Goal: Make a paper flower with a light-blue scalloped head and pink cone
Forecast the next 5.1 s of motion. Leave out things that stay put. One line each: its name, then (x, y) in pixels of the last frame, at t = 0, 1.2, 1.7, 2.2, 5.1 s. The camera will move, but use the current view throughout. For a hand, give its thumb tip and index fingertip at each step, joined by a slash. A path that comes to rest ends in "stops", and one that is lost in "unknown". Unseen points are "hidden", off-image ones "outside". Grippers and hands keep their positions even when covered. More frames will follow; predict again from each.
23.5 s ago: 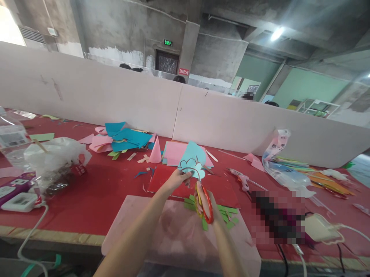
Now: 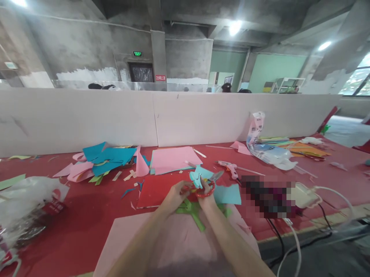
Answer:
red-handled scissors: (209, 185) (197, 185) (194, 189) hidden hidden
light-blue scalloped paper flower head: (198, 177) (180, 180) (162, 169) stops
left hand: (191, 191)/(192, 188) (183, 182)/(183, 180) (165, 170)/(168, 171) (166, 171)/(168, 171) (164, 171)/(165, 172)
right hand: (199, 177)/(196, 181) (188, 183)/(192, 193) (190, 181)/(190, 191) unknown

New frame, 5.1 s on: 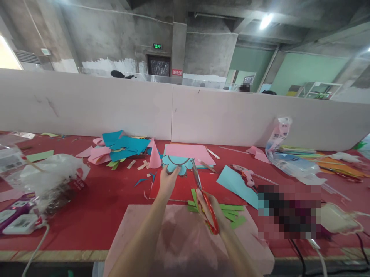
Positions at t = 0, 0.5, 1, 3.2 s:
red-handled scissors: hidden (203, 201) (203, 202) (218, 202)
light-blue scalloped paper flower head: (177, 164) (176, 163) (176, 162) (184, 175)

